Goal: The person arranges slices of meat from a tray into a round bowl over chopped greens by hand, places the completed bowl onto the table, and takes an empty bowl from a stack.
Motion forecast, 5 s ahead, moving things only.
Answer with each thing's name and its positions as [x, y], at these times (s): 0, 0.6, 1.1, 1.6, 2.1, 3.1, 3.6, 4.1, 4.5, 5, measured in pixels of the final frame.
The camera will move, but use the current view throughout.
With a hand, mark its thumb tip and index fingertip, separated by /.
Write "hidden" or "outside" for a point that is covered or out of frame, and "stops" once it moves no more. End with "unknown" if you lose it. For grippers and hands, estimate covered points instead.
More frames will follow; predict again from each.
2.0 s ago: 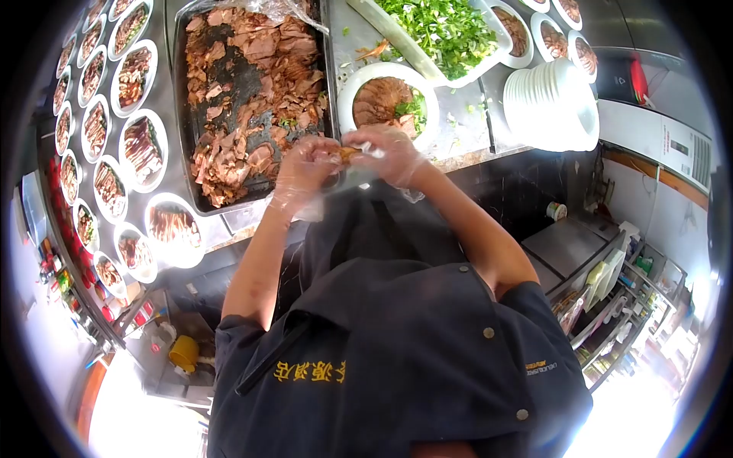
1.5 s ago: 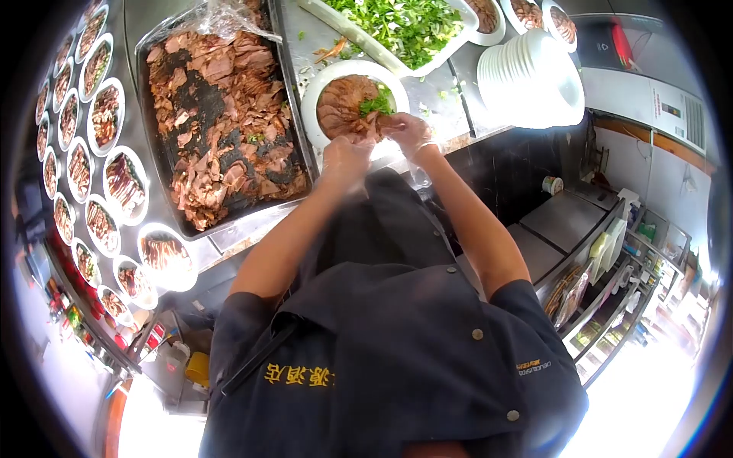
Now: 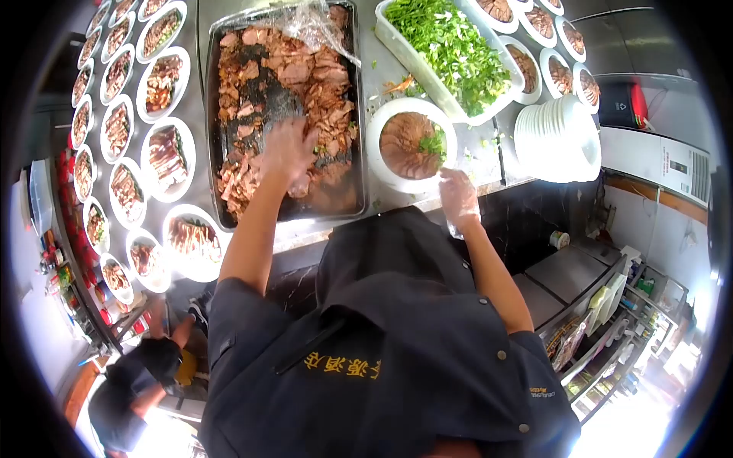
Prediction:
few pinkish meat slices: hidden [292, 71] [297, 126] [292, 165] [300, 178] [410, 194] [434, 164] [432, 163] [433, 165] [418, 164]
left hand: [314, 134]/[302, 125] [300, 70]/[277, 69] [286, 137]/[285, 131] [309, 183]/[302, 165] [312, 186]/[303, 172] [412, 188]/[411, 182] [427, 176]/[420, 178] [408, 178]/[407, 188] [422, 183]/[420, 194] [401, 179]/[381, 185]
right hand: [442, 184]/[443, 170] [448, 195]/[451, 185] [408, 180]/[409, 169] [327, 170]/[320, 150] [323, 188]/[336, 172] [447, 163]/[451, 166] [438, 168]/[442, 161] [444, 161]/[449, 158] [444, 164]/[454, 165] [427, 174]/[431, 169]

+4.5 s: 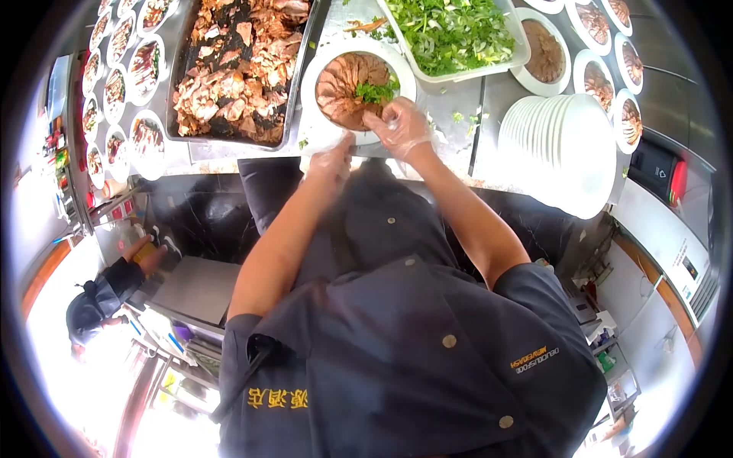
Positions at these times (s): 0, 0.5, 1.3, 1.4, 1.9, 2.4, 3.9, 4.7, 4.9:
thin brown meat slice: hidden hidden hidden hidden hidden hidden [289, 95] [333, 120] [338, 121]
left hand: [351, 135]/[349, 148] [328, 124]/[308, 126] [336, 145]/[328, 128] [345, 144]/[334, 125] [346, 136]/[326, 131] [334, 118]/[314, 118] [282, 111]/[280, 93] [317, 114]/[323, 111] [324, 113]/[329, 112]
right hand: [374, 119]/[388, 123] [356, 126]/[363, 122] [373, 124]/[371, 113] [372, 128]/[375, 113] [367, 118]/[372, 113] [362, 117]/[371, 115] [321, 120]/[323, 103] [340, 124]/[343, 104] [344, 124]/[349, 102]

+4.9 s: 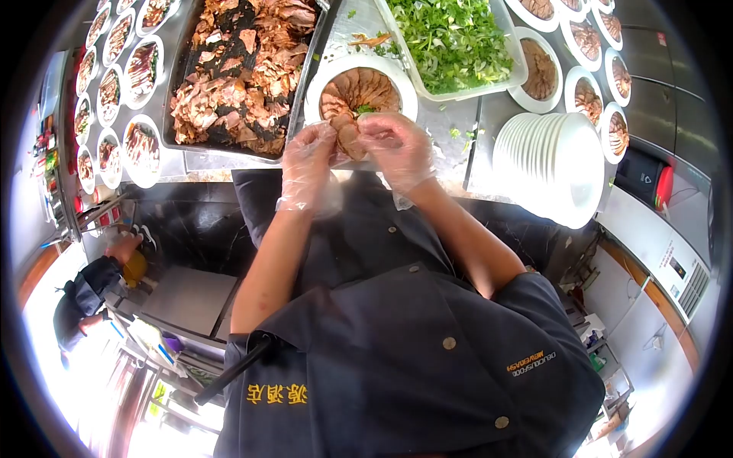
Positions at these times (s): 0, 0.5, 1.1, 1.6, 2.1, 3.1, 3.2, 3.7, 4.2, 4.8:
thin brown meat slice: [348, 137] [357, 151] [363, 135] [366, 132] hidden hidden hidden hidden hidden hidden
left hand: [335, 128]/[338, 127] [346, 151]/[343, 144] [346, 122]/[341, 86] [348, 126]/[334, 92] [325, 118]/[307, 99] [318, 119]/[307, 113] [318, 117]/[310, 112] [319, 118]/[307, 109] [316, 122]/[309, 104] [325, 122]/[320, 93]
right hand: [356, 141]/[361, 119] [362, 155]/[365, 135] [368, 140]/[372, 129] [371, 135]/[374, 121] [344, 90]/[345, 73] [323, 128]/[320, 110] [327, 134]/[321, 114] [343, 143]/[331, 136] [343, 120]/[335, 103] [345, 95]/[340, 87]

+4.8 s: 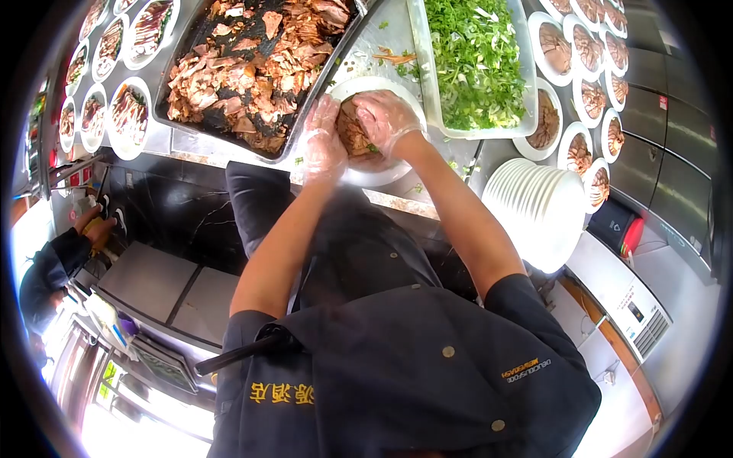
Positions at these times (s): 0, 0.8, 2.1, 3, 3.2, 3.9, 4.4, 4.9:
brown meat slice: hidden hidden [312, 27] [383, 158] [386, 158] [380, 156] hidden hidden
left hand: [334, 131]/[336, 101] [317, 35]/[321, 19] [303, 48]/[310, 32] [363, 172]/[354, 171] [353, 163]/[341, 160] [309, 111]/[306, 119] [295, 51]/[290, 46] [284, 16]/[298, 21]
right hand: [363, 110]/[358, 100] [393, 117]/[392, 105] [414, 137]/[413, 124] [394, 165]/[399, 146] [395, 159]/[396, 139] [393, 158]/[392, 149] [403, 176]/[398, 165] [399, 156]/[402, 141]

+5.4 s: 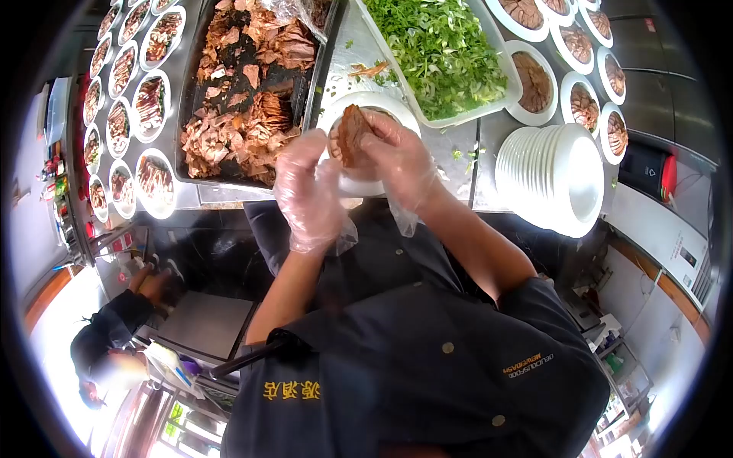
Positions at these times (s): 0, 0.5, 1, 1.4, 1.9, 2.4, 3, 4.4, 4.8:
white round bowl of sliced meat and greens: [370, 135] [370, 135] [370, 135] [370, 135] [367, 143] [361, 155] stops
broad brown meat slices: [352, 135] [355, 150] [366, 157] [376, 155] [347, 160] [333, 178] [351, 193] [362, 186] [360, 183]
left hand: [342, 160]/[332, 140] [349, 163]/[352, 146] [352, 170]/[356, 151] [364, 165]/[356, 147] [346, 180]/[334, 170] [323, 181]/[322, 172] [352, 198]/[345, 189] [363, 191]/[355, 181] [362, 187]/[338, 169]
right hand: [358, 136]/[347, 120] [359, 159]/[361, 140] [373, 153]/[379, 140] [384, 151]/[395, 141] [404, 146]/[419, 134] [385, 204]/[390, 203] [381, 173]/[370, 170] [376, 190]/[379, 183] [381, 185]/[383, 177]

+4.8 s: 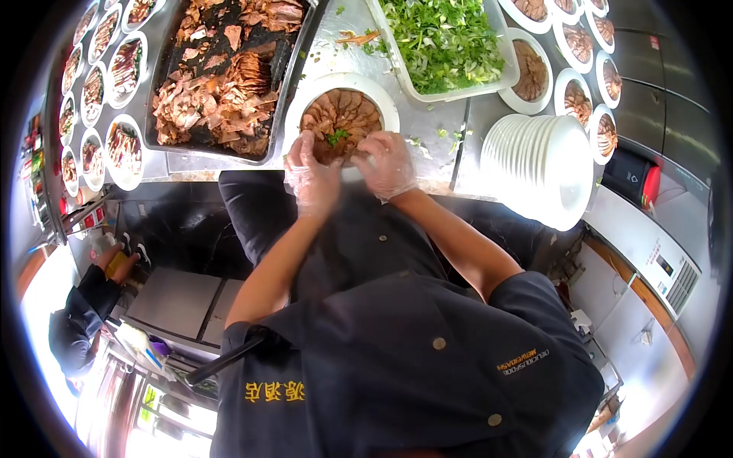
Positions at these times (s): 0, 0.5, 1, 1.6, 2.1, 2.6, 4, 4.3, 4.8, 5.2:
bunch of meat scraps: hidden hidden hidden hidden hidden [188, 116] [209, 110] [307, 126] [333, 135] [329, 136]
left hand: [339, 159]/[315, 138] [313, 145]/[294, 119] [331, 108]/[325, 94] [218, 110]/[211, 91] [188, 117]/[190, 112] [189, 112]/[195, 105] [201, 97]/[208, 91] [291, 119]/[304, 112] [334, 128]/[345, 112] [331, 116]/[332, 108]
right hand: [360, 158]/[363, 149] [334, 146]/[327, 129] [344, 108]/[341, 94] [291, 112]/[288, 95] [247, 118]/[242, 111] [216, 138]/[213, 128] [225, 110]/[235, 102] [322, 135]/[325, 123] [341, 145]/[353, 131] [336, 151]/[346, 135]

